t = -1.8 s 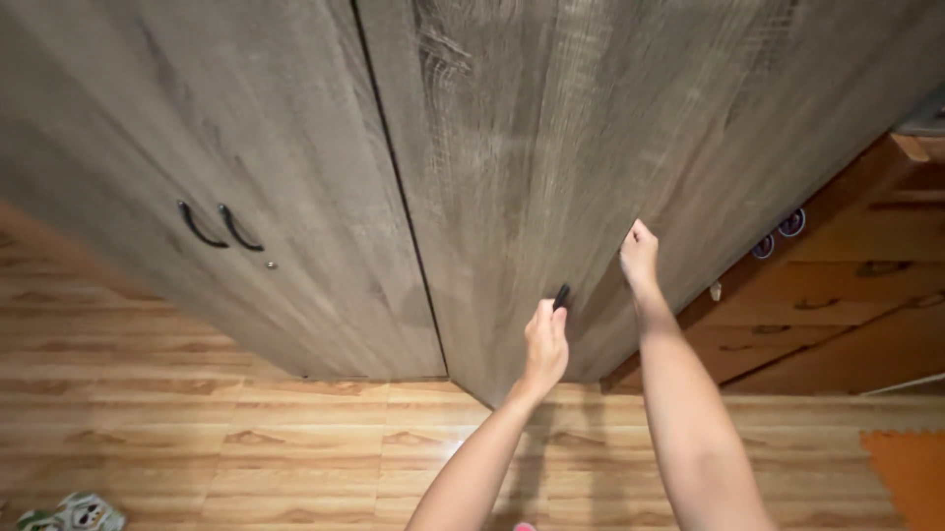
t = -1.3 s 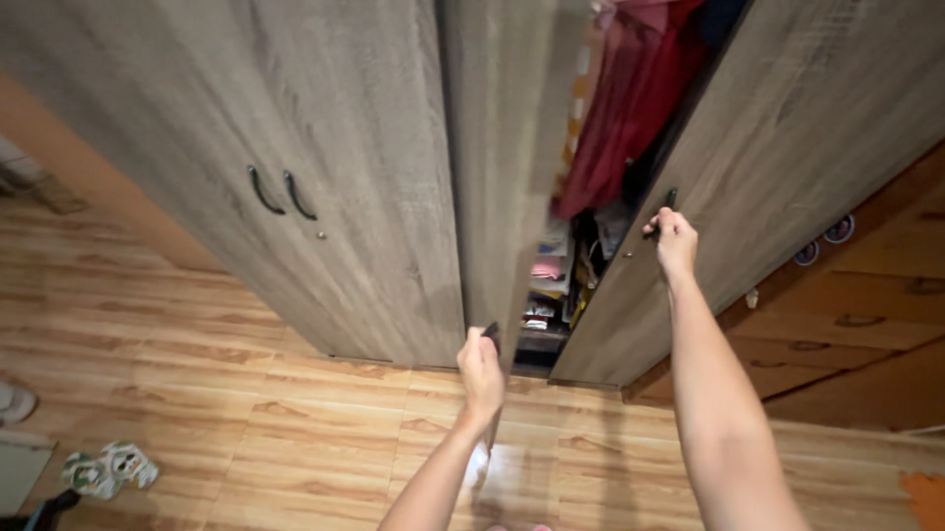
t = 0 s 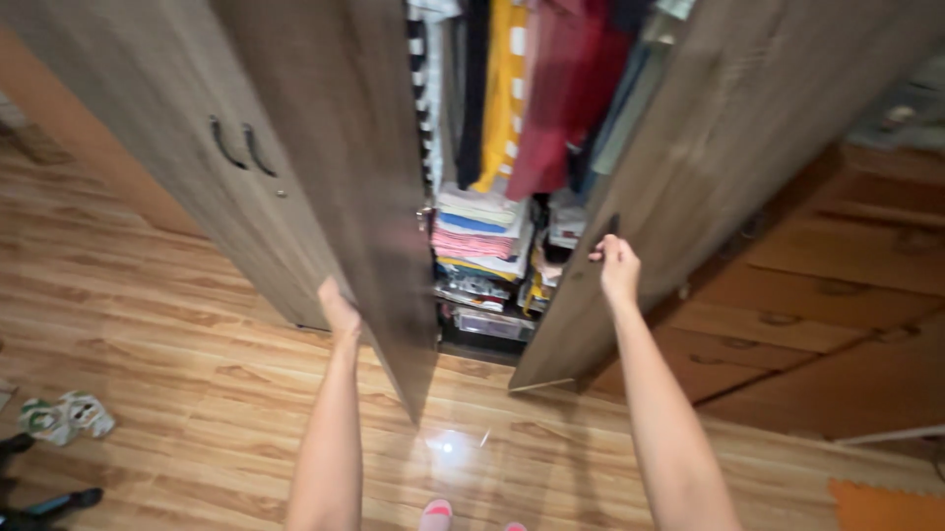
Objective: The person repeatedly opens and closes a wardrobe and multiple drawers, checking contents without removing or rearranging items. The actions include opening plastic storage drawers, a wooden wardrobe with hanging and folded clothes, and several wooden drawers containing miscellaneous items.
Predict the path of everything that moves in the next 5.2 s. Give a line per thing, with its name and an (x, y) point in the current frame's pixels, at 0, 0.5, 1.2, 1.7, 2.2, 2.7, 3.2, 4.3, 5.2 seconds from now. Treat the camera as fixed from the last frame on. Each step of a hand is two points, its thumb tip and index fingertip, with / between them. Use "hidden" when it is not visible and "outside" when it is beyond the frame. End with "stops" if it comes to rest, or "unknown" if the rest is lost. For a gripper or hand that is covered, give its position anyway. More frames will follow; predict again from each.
grey wood-grain wardrobe door: (354, 192) (345, 189) (332, 193) (335, 197) (373, 184) (447, 179) (454, 156) (449, 166) (466, 200)
grey wood-grain wardrobe door with keyhole: (687, 170) (715, 212) (770, 237) (809, 247) (827, 254) (831, 270) (860, 263) (847, 243) (671, 205)
left hand: (330, 277)/(347, 270) (330, 265)/(346, 254) (308, 268)/(325, 254) (309, 269)/(320, 256) (361, 282)/(378, 272) (482, 263)/(488, 269) (525, 215)/(522, 222) (534, 238)/(522, 219) (586, 411)/(587, 431)
right hand: (609, 236)/(599, 247) (653, 293)/(639, 306) (734, 335)/(717, 343) (787, 344)/(765, 324) (794, 356)/(777, 339) (791, 382)/(779, 357) (799, 383)/(785, 358) (767, 381)/(745, 365) (614, 291)/(616, 296)

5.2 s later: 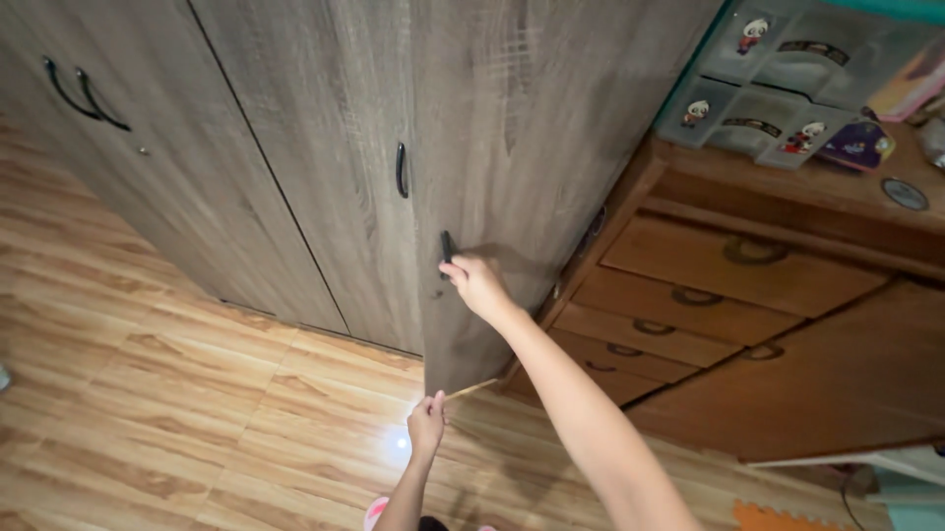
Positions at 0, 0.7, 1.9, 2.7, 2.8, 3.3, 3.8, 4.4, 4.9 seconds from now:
grey wood-grain wardrobe door with keyhole: (517, 184) (523, 151) (481, 194) stops
wooden drawer with cables and gadgets: (738, 265) (738, 265) (738, 265) (767, 260) (769, 262) (789, 300) (811, 352) (819, 444) (808, 499)
left hand: (442, 389)/(443, 409) (460, 361)/(455, 366) (598, 317)/(591, 319) (742, 240)/(728, 244) (738, 243)/(725, 247) (747, 283)/(735, 284) (763, 337)/(751, 336) (779, 420)/(767, 416) (774, 476)/(762, 466)
right hand: (445, 266)/(450, 271) (422, 207)/(434, 216) (656, 258)/(658, 258) (751, 247)/(755, 244) (748, 248)/(752, 245) (753, 293)/(758, 282) (772, 346)/(778, 334) (790, 426)/(796, 412) (780, 479)/(794, 461)

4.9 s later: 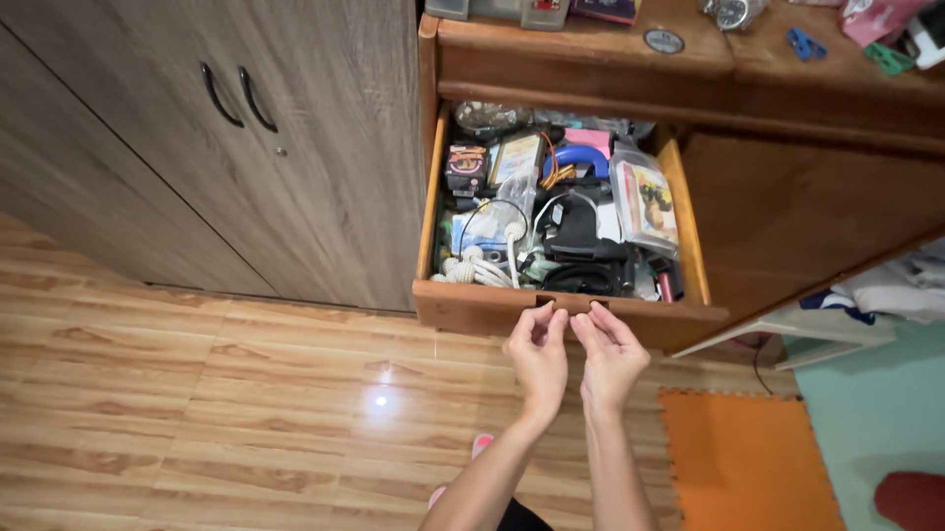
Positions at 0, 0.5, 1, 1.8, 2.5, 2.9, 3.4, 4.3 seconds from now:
wooden drawer with cables and gadgets: (569, 317) (555, 332) (551, 290) (543, 209) (549, 170) (551, 163) (539, 161) (539, 161)
wooden drawer with loose leaf notebook: (527, 181) (527, 181) (527, 181) (527, 181) (527, 181) (527, 181) (535, 208) (524, 244)
left hand: (561, 312)/(555, 307) (546, 329)/(543, 320) (540, 279)/(536, 271) (534, 195)/(527, 192) (541, 154)/(535, 149) (543, 150)/(535, 150) (522, 204)/(517, 207) (521, 238)/(513, 244)
right hand: (579, 320)/(594, 305) (573, 332)/(584, 319) (570, 286)/(580, 275) (559, 208)/(567, 199) (565, 167)/(572, 158) (562, 163)/(570, 156) (539, 223)/(541, 222) (532, 247)/(537, 245)

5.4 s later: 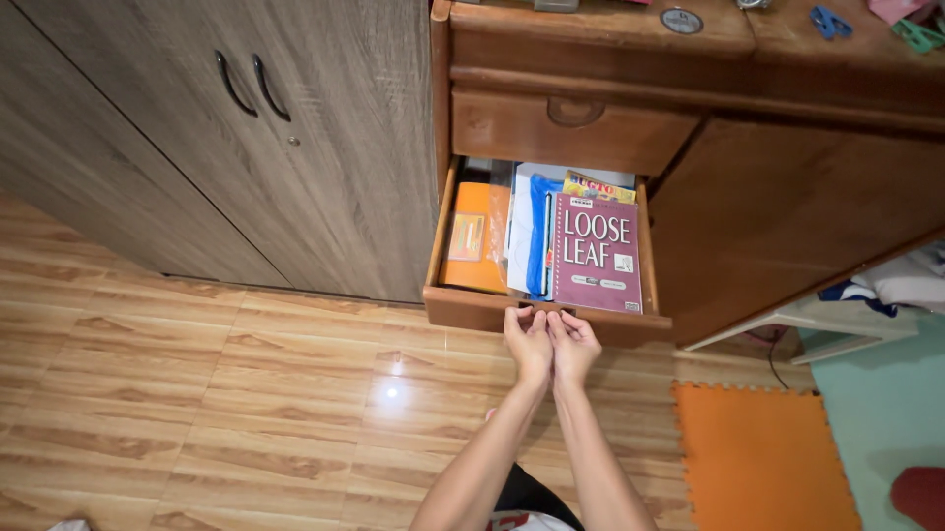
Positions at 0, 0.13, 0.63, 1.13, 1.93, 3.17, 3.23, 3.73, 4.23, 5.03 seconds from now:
wooden drawer with loose leaf notebook: (546, 320) (546, 321) (549, 338) (548, 317) (551, 220) (558, 188) stops
wooden drawer with papers and index cards: (546, 124) (546, 124) (546, 124) (546, 124) (546, 124) (546, 124) (546, 124) (547, 150) (547, 200) (536, 330)
left hand: (540, 312)/(532, 311) (540, 314)/(531, 312) (544, 333)/(537, 332) (544, 313)/(538, 311) (546, 219)/(541, 220) (525, 231)/(521, 234) (527, 236)/(520, 237) (530, 243)/(525, 246) (534, 270)/(532, 274) (531, 337)/(528, 340)
right hand: (554, 316)/(561, 311) (553, 318)/(560, 314) (558, 339)/(565, 332) (558, 320)/(565, 313) (558, 229)/(564, 224) (558, 238)/(557, 237) (548, 243)/(549, 239) (538, 243)/(544, 245) (544, 271)/(548, 272) (542, 337)/(547, 338)

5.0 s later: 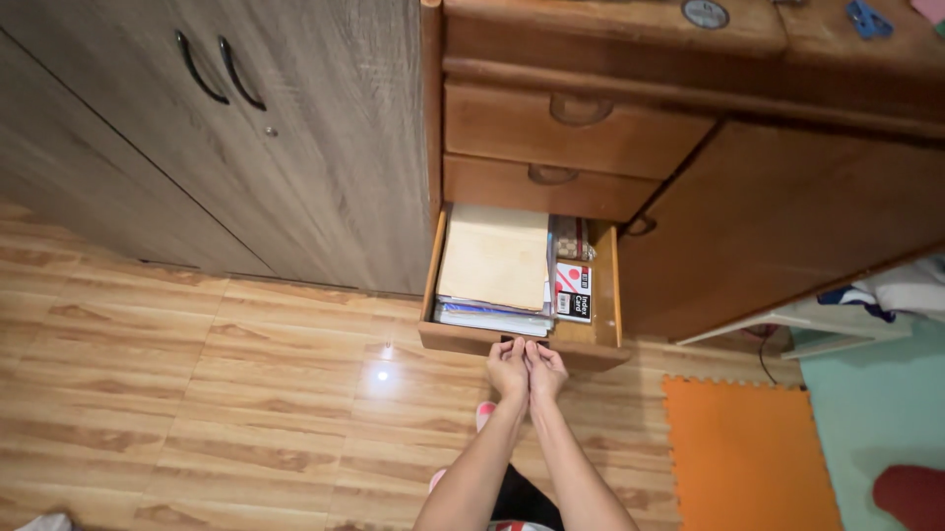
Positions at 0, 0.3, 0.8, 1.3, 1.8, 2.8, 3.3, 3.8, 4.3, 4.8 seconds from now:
wooden drawer with papers and index cards: (523, 347) (521, 363) (523, 376) (520, 371) (521, 322) (541, 226) (520, 219) stops
wooden drawer with white plastic packets: hidden hidden hidden hidden hidden hidden (533, 269) (524, 270) (518, 280) (508, 292)
left hand: (519, 341)/(517, 344) (518, 355)/(517, 358) (520, 365)/(518, 367) (520, 363)/(516, 362) (518, 324)/(514, 321) (528, 246)/(525, 248) (523, 252)/(523, 255) (517, 265)/(514, 264) (514, 274)/(510, 274) (505, 287)/(502, 282)
right hand: (531, 341)/(536, 341) (531, 354)/(536, 355) (532, 366)/(537, 365) (531, 362)/(535, 361) (530, 321)/(534, 321) (539, 255)/(542, 252) (551, 261)/(551, 260) (527, 267)/(529, 268) (525, 279)/(529, 277) (519, 289)/(523, 285)

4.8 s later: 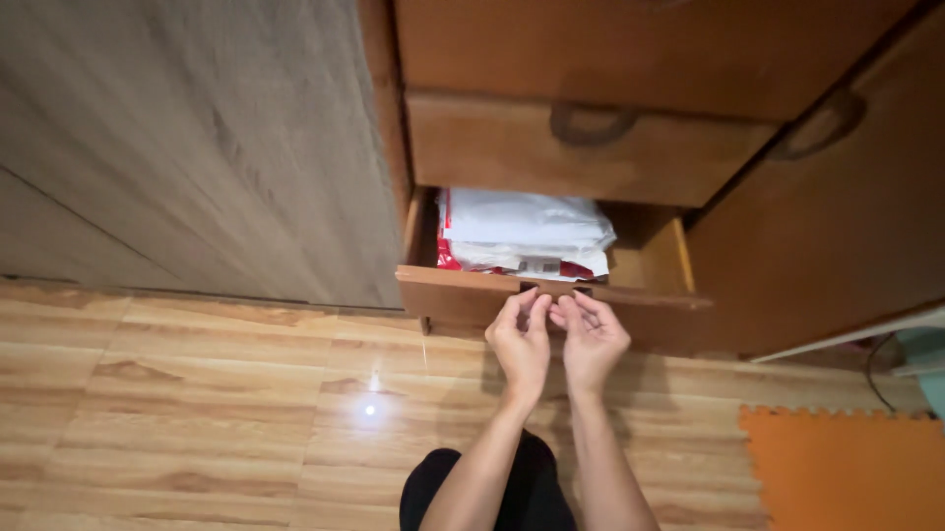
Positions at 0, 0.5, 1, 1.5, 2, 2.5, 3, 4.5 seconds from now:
wooden drawer with white plastic packets: (551, 307) (555, 348) (557, 375) (566, 393) (562, 351) (552, 268) (558, 224) (542, 188)
left hand: (543, 299)/(536, 289) (543, 342)/(536, 330) (546, 372)/(538, 360) (553, 391)/(543, 379) (552, 350)/(545, 340) (539, 258)/(532, 247) (546, 206)/(540, 198) (530, 229)/(523, 234)
right hand: (567, 300)/(573, 292) (575, 341)/(584, 330) (581, 370)/(592, 359) (591, 388)/(602, 377) (593, 349)/(604, 338) (570, 259)/(578, 251) (575, 207)/(581, 202) (617, 276)/(619, 275)

